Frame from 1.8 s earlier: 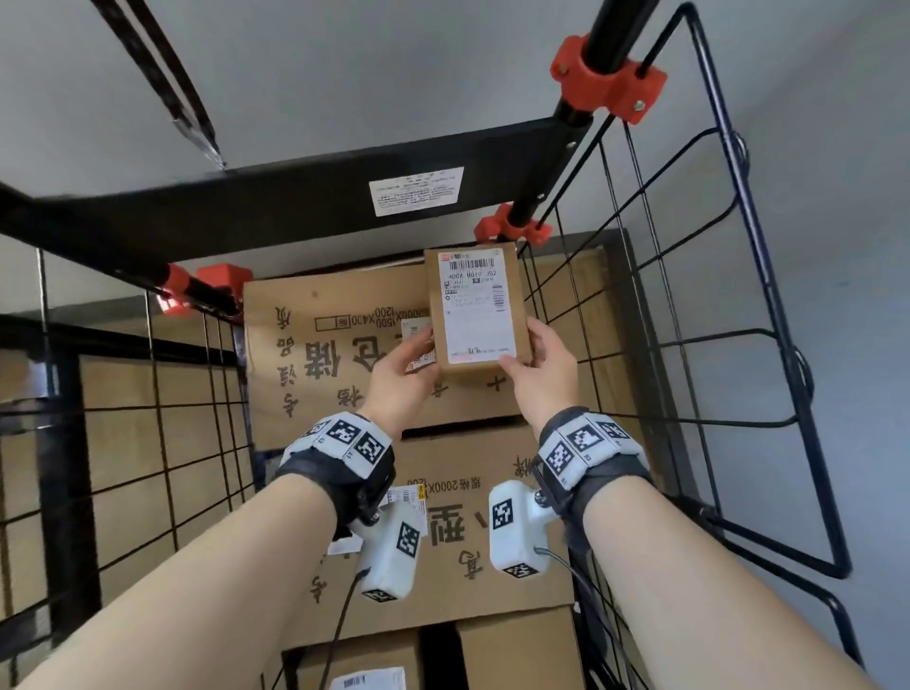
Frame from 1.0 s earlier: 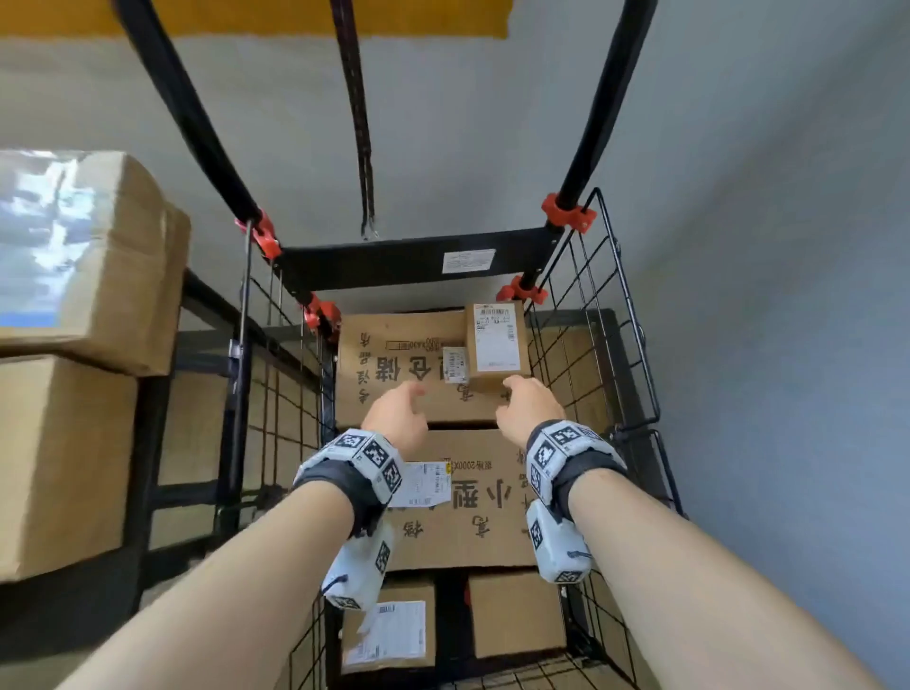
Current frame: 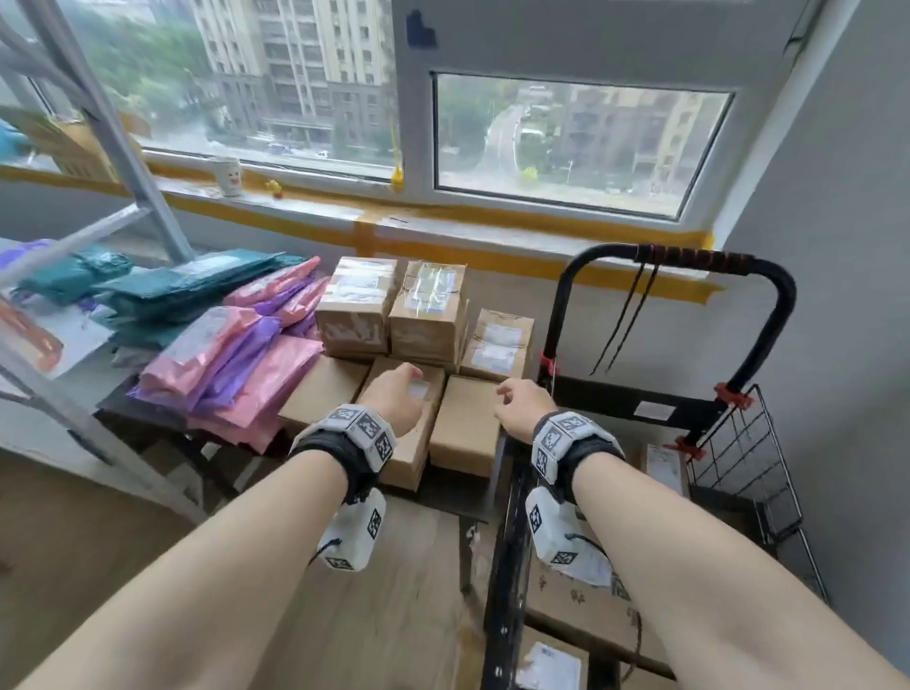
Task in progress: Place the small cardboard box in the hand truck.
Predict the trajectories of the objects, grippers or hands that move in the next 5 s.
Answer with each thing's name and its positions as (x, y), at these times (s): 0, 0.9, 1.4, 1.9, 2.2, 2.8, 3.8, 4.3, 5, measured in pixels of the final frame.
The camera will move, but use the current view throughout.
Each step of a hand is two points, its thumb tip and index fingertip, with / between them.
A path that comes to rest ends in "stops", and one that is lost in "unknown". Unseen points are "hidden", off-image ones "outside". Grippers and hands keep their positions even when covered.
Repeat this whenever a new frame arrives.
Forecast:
taped cardboard box with yellowish label: (428, 309) (433, 295) (515, 289) (658, 368) (656, 399) (608, 455) (615, 467) stops
left hand: (414, 396)/(419, 372) (404, 318)/(407, 302) (490, 318)/(487, 305) (647, 401)/(615, 387) (651, 432)/(626, 416) (601, 473)/(579, 462) (605, 485)/(592, 473) (620, 480)/(616, 473) (376, 372)/(377, 358)
right hand: (498, 406)/(496, 391) (441, 315)/(468, 309) (525, 322)/(547, 304) (691, 409)/(702, 378) (682, 440)/(691, 416) (625, 482)/(634, 470) (663, 502)/(658, 490) (687, 485)/(672, 468) (479, 365)/(467, 355)

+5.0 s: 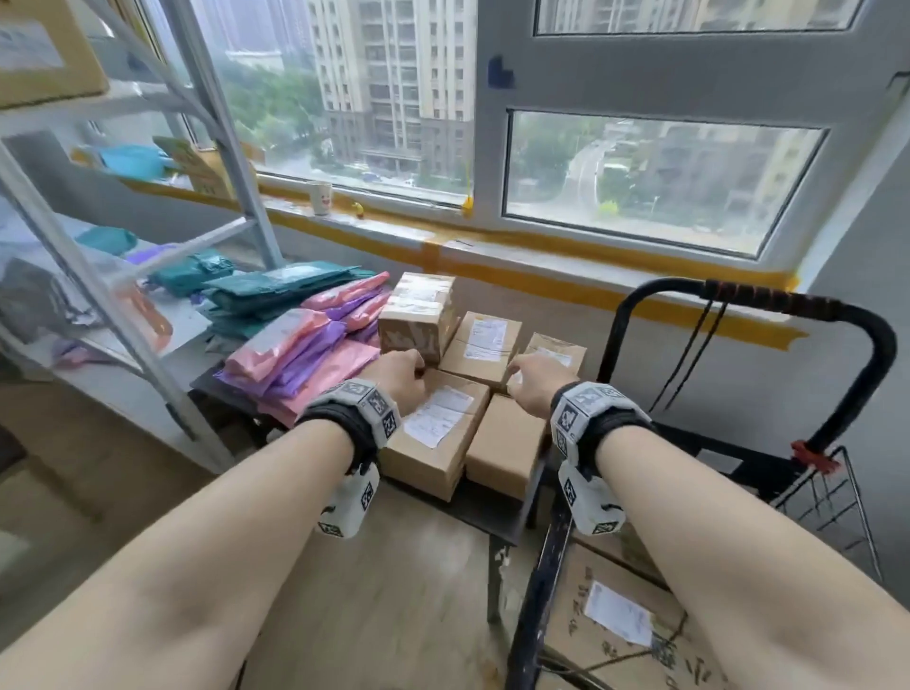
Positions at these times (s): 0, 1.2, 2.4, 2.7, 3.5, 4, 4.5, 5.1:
cardboard box with white label and patterned tape: (418, 313) (441, 293) (703, 457) (661, 470) (611, 477) (612, 490) stops
left hand: (419, 376)/(422, 364) (415, 304)/(410, 293) (698, 480)/(669, 451) (645, 487)/(633, 473) (600, 503)/(584, 482) (594, 514)/(580, 494) (595, 522)/(590, 500) (634, 524)/(639, 520)
right hand: (518, 382)/(508, 371) (433, 314)/(462, 305) (726, 503)/(738, 476) (683, 514)/(691, 493) (637, 517)/(640, 499) (636, 530)/(637, 510) (628, 528)/(632, 515) (690, 544)/(680, 526)

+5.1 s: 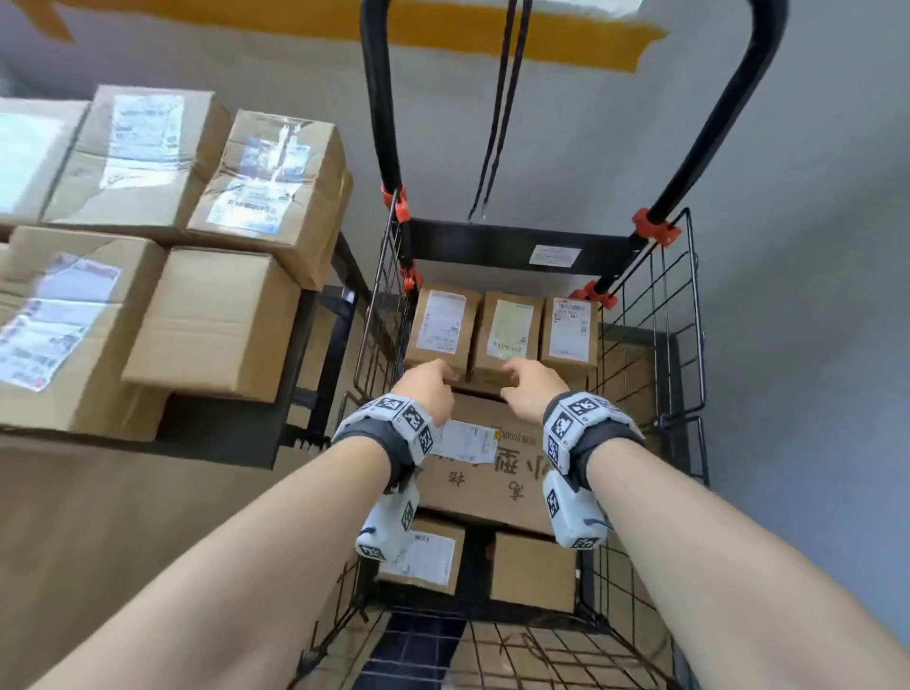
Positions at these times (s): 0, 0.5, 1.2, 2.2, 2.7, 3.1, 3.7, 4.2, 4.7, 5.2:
small plain cardboard box: (210, 322) (210, 322) (210, 322) (263, 374) (513, 475) (582, 456) (565, 411) stops
left hand: (440, 384)/(451, 372) (250, 561)/(276, 529) (69, 457)/(86, 404) (153, 413)/(168, 392) (461, 594)/(437, 512) (544, 527)/(524, 461) (535, 439)/(533, 405) (531, 440)/(535, 412) (530, 442)/(534, 415) (512, 429)/(518, 410)
right hand: (508, 388)/(501, 364) (414, 540)/(422, 498) (196, 441)/(232, 396) (255, 454)/(311, 402) (536, 583)/(574, 499) (608, 541)/(637, 465) (574, 452)/(595, 417) (574, 455)/(598, 426) (581, 452)/(599, 424) (585, 453)/(581, 426)

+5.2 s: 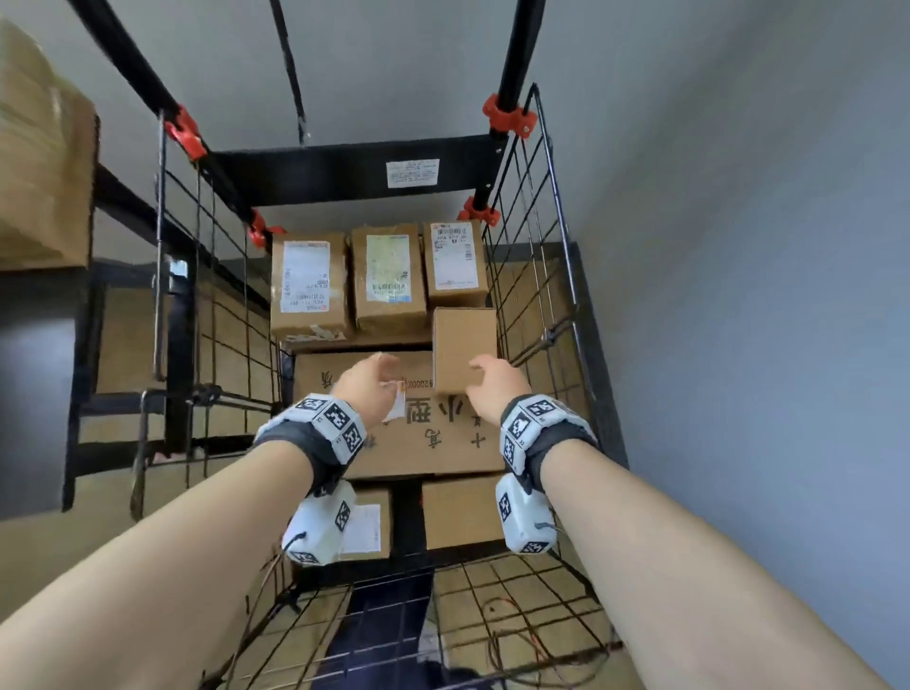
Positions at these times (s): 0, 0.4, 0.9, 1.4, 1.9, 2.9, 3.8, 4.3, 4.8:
larger cardboard box with crooked white label: outside outside outside outside outside outside (385, 352) (389, 383) (393, 377)
left hand: (392, 381)/(399, 358) (212, 503)/(240, 454) outside outside outside outside (335, 413)/(332, 381) (348, 444)/(344, 415) (362, 440)/(349, 400)
right hand: (474, 387)/(469, 359) (379, 485)/(370, 457) outside outside outside outside/(201, 524) (426, 423)/(441, 372) (434, 438)/(439, 393) (432, 433)/(438, 390)

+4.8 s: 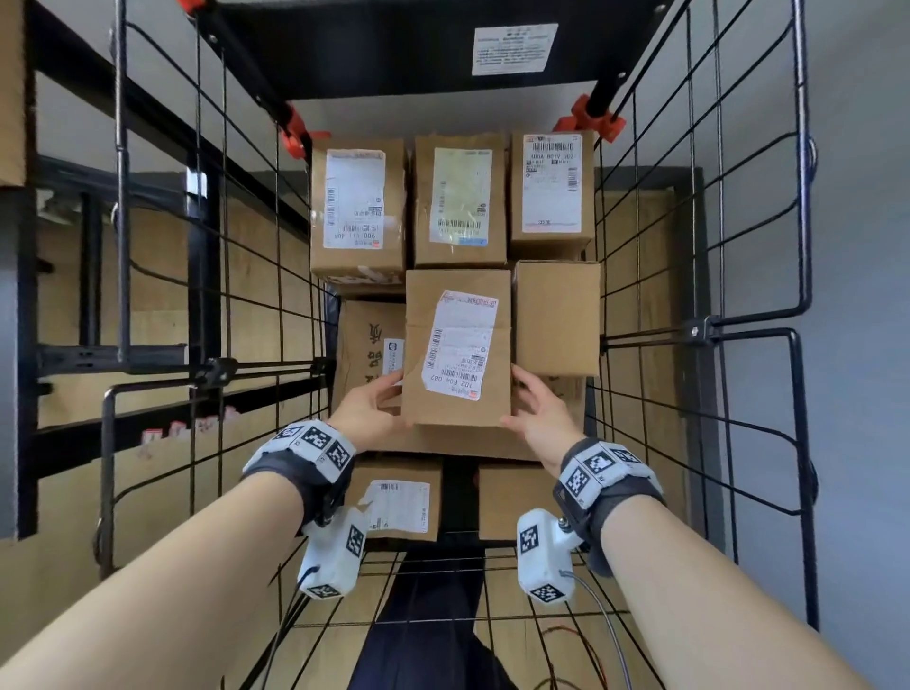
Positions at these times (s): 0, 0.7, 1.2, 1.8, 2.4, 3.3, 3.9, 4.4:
small plain cardboard box: outside outside outside outside outside outside outside (340, 402)
left hand: (415, 425)/(401, 369) (396, 416)/(397, 387) outside unknown
right hand: (502, 424)/(512, 367) (502, 436)/(510, 385) outside outside outside outside outside (434, 520)/(466, 373)

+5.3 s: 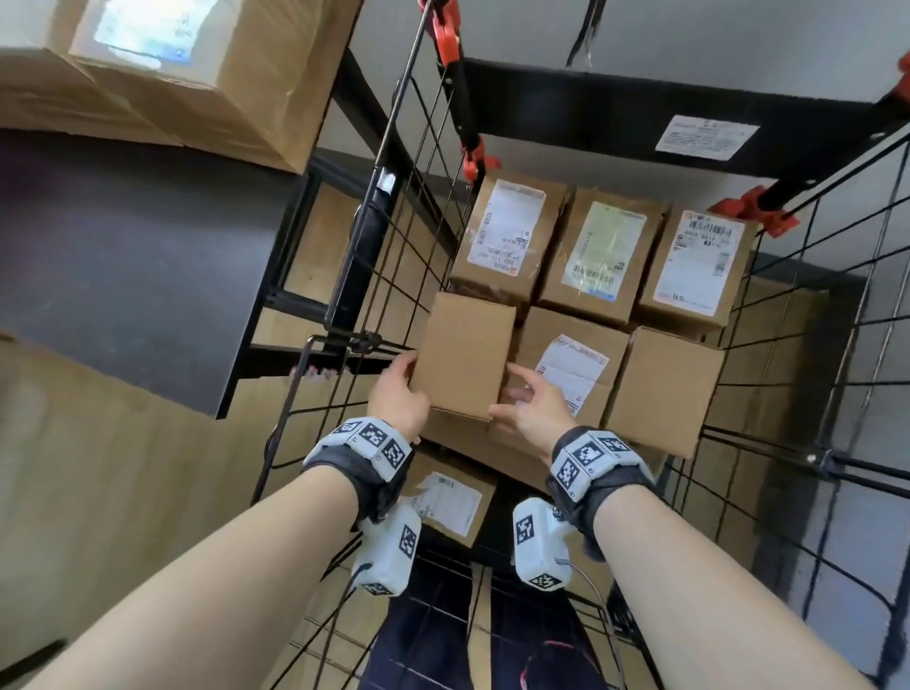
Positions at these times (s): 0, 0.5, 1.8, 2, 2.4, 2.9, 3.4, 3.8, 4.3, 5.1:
crumpled cardboard box with taped white and blue label: (206, 64) (206, 64) (206, 64) (206, 64) outside outside (417, 248) (584, 485) (601, 524) (615, 527)
left hand: (421, 393)/(418, 350) (424, 389)/(422, 342) (36, 115)/(75, 111) (36, 62)/(52, 19) (79, 44)/outside outside (278, 377)/(282, 235) (501, 577)/(488, 470) (533, 591)/(548, 456) (577, 539)/(576, 496)
right hand: (489, 413)/(508, 365) (480, 404)/(504, 358) (262, 162)/(302, 131) (183, 71)/(254, 38) (197, 60)/(300, 33) (185, 95)/(272, 1) (433, 463)/(536, 296) (617, 662)/(680, 539) (611, 614)/(682, 543) (597, 556)/(683, 566)

